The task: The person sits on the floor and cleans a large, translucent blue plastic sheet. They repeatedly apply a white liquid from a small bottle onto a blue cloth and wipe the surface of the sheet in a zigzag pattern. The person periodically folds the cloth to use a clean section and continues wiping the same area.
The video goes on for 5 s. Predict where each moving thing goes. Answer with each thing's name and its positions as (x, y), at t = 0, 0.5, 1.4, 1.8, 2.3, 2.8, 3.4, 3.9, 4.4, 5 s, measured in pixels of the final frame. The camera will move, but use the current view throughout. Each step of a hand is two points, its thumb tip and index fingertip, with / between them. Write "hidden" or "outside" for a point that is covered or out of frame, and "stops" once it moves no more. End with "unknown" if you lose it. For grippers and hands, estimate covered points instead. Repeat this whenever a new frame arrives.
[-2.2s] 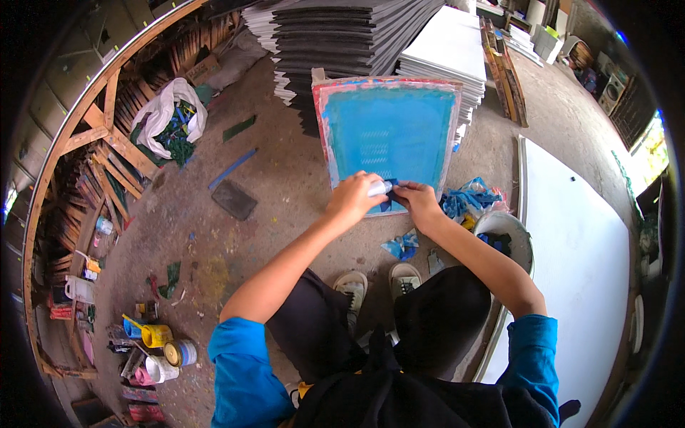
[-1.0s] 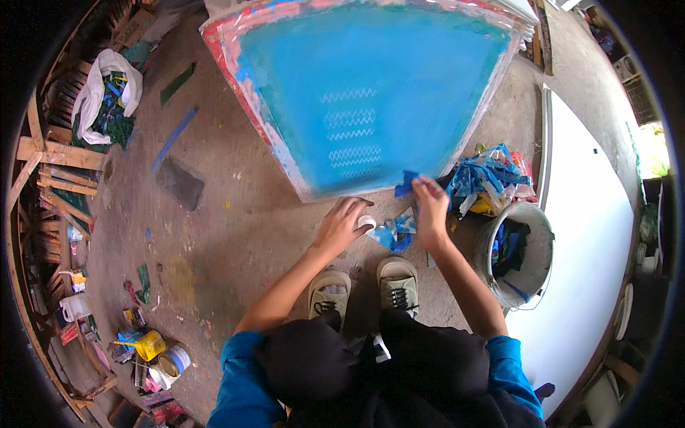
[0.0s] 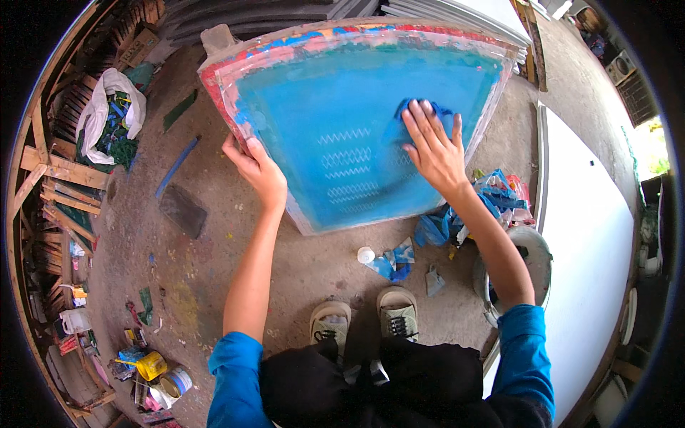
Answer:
blue wiping cloth: (420, 112) (411, 119) (401, 163) (440, 115) (424, 115) (438, 122) (428, 151) (429, 159) (417, 135) (403, 127)
left hand: (248, 137)/(238, 127) (251, 138)/(240, 127) (278, 134)/(242, 130) (273, 135)/(237, 130) (294, 140)/(230, 137) stops
right hand: (405, 148)/(404, 111) (400, 159)/(386, 127) (410, 176)/(388, 162) (429, 146)/(412, 123) (413, 144)/(406, 113) (431, 147)/(423, 121) (428, 169)/(414, 147) (427, 183)/(416, 161) (419, 162)/(403, 141) (412, 154)/(392, 136)

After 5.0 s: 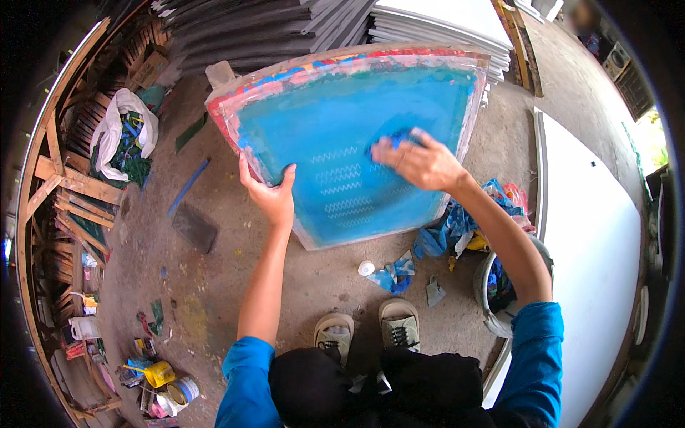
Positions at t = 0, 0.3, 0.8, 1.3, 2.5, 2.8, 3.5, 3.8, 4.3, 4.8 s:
blue wiping cloth: (391, 144) (392, 155) (427, 154) (394, 156) (375, 153) (390, 173) (427, 147) (434, 177) (392, 244) (392, 244)
left hand: (294, 163)/(239, 154) (294, 162)/(239, 155) (289, 164)/(239, 156) (297, 163)/(244, 153) (295, 163)/(242, 154) (295, 164)/(240, 155) (300, 175)/(247, 169) (312, 186)/(265, 170) (351, 279)/(357, 259) (363, 271)/(367, 256)
right hand: (401, 169)/(381, 153) (404, 171)/(384, 159) (423, 181)/(406, 163) (402, 178)/(381, 167) (396, 170)/(369, 155) (401, 191)/(382, 176) (428, 176)/(417, 150) (431, 203)/(429, 175) (405, 257)/(402, 238) (404, 267)/(404, 261)

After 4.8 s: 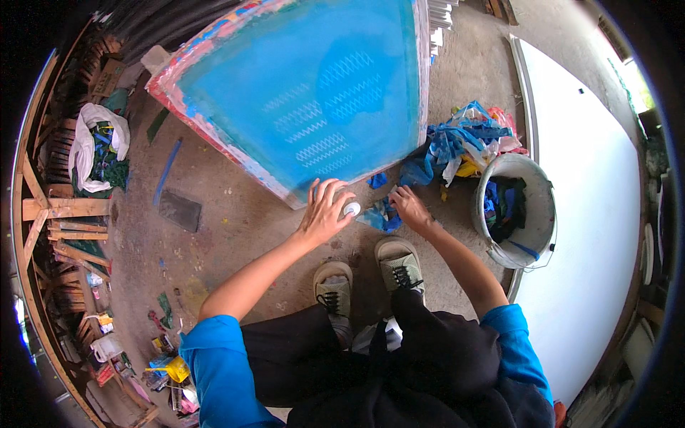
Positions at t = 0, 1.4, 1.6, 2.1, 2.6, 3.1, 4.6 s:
small blue cloth scrap: (393, 218) (356, 48) (313, 85) (343, 34) (315, 72) (343, 135) (344, 104)
left hand: (350, 213)/(350, 196) (212, 131)/(196, 128) (212, 132)/(196, 129) (214, 131)/(201, 125) stops
right hand: (394, 204)/(393, 198) (354, 85)/(362, 52) (333, 121)/(320, 91) (342, 86)/(341, 46) (345, 102)/(323, 73) (373, 151)/(345, 139) (370, 112)/(355, 91)

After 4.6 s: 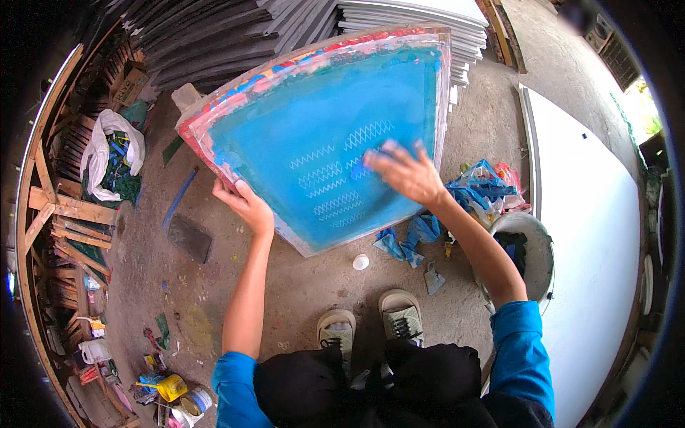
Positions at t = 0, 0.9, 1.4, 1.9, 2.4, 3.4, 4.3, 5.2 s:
small blue cloth scrap: (363, 168) (374, 134) (377, 114) (398, 120) (400, 96) (391, 268) stops
left hand: (238, 177)/(220, 172) (253, 172)/(219, 170) (260, 173)/(222, 172) (269, 172)/(227, 169) (291, 170)/(234, 159) (367, 266)/(367, 255) (382, 257)/(377, 249) (364, 267)/(360, 252)
right hand: (384, 172)/(372, 152) (383, 160)/(376, 134) (374, 146)/(369, 116) (388, 158)/(384, 129) (362, 157)/(353, 131) (410, 256)/(413, 247) (401, 244)/(408, 230) (390, 234)/(397, 226)

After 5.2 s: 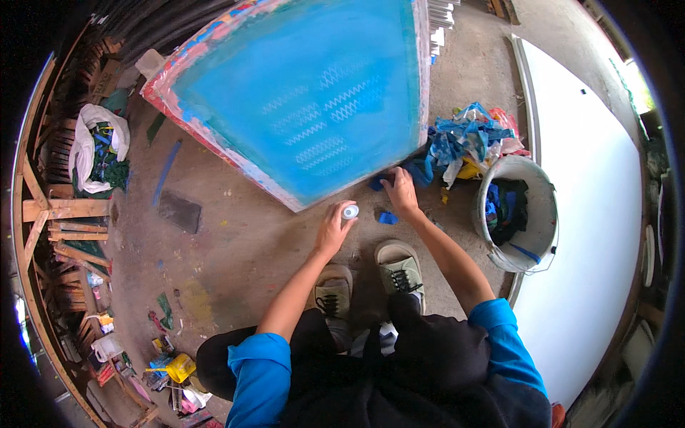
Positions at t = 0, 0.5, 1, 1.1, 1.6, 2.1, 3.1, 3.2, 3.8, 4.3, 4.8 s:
small white plastic bottle: (349, 213) (352, 191) (218, 247) (217, 253) (186, 239) (214, 225) (294, 227) (295, 228) (291, 212) (303, 215) (340, 197)
blue wiping cloth: (380, 182) (381, 178) (289, 209) (274, 212) (281, 200) (283, 215) (340, 181) (341, 181) (340, 179) (361, 177) (363, 182)
left hand: (357, 219)/(351, 203) (375, 194)/(363, 185) (285, 212)/(249, 201) (281, 213)/(243, 203) (255, 199)/(229, 182) (278, 203)/(252, 180) (315, 220)/(288, 197) (316, 220)/(289, 198) (320, 207)/(298, 194) (330, 208)/(308, 178) (347, 201)/(333, 183)
right hand: (383, 182)/(390, 174) (393, 178)/(396, 173) (325, 188)/(305, 183) (304, 190)/(293, 177) (316, 197)/(306, 163) (300, 196)/(298, 181) (342, 176)/(333, 162) (343, 176)/(334, 162) (351, 173)/(346, 166) (372, 167)/(365, 159) (365, 177)/(362, 167)

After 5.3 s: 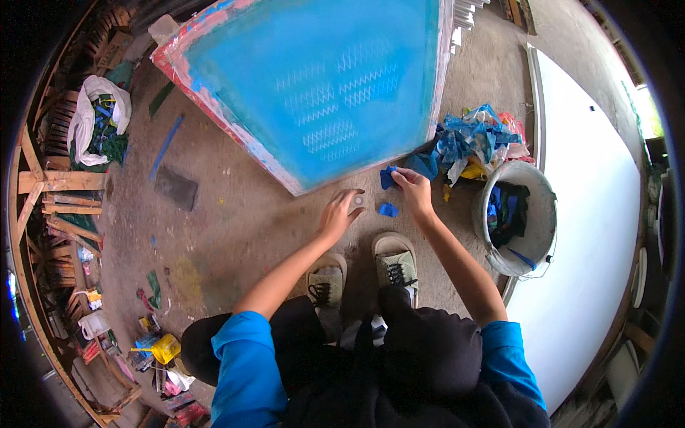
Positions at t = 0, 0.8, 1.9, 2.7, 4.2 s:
blue wiping cloth: (389, 178) (398, 73) (391, 69) (403, 60) (376, 100)
left hand: (363, 209)/(358, 190) (219, 129)/(204, 129) (222, 125)/(210, 126) (225, 125)/(215, 124) (247, 116)/(216, 116)
right hand: (392, 170)/(390, 167) (398, 80)/(401, 75) (382, 74)/(386, 72) (389, 69)/(396, 68) (371, 99)/(374, 95)

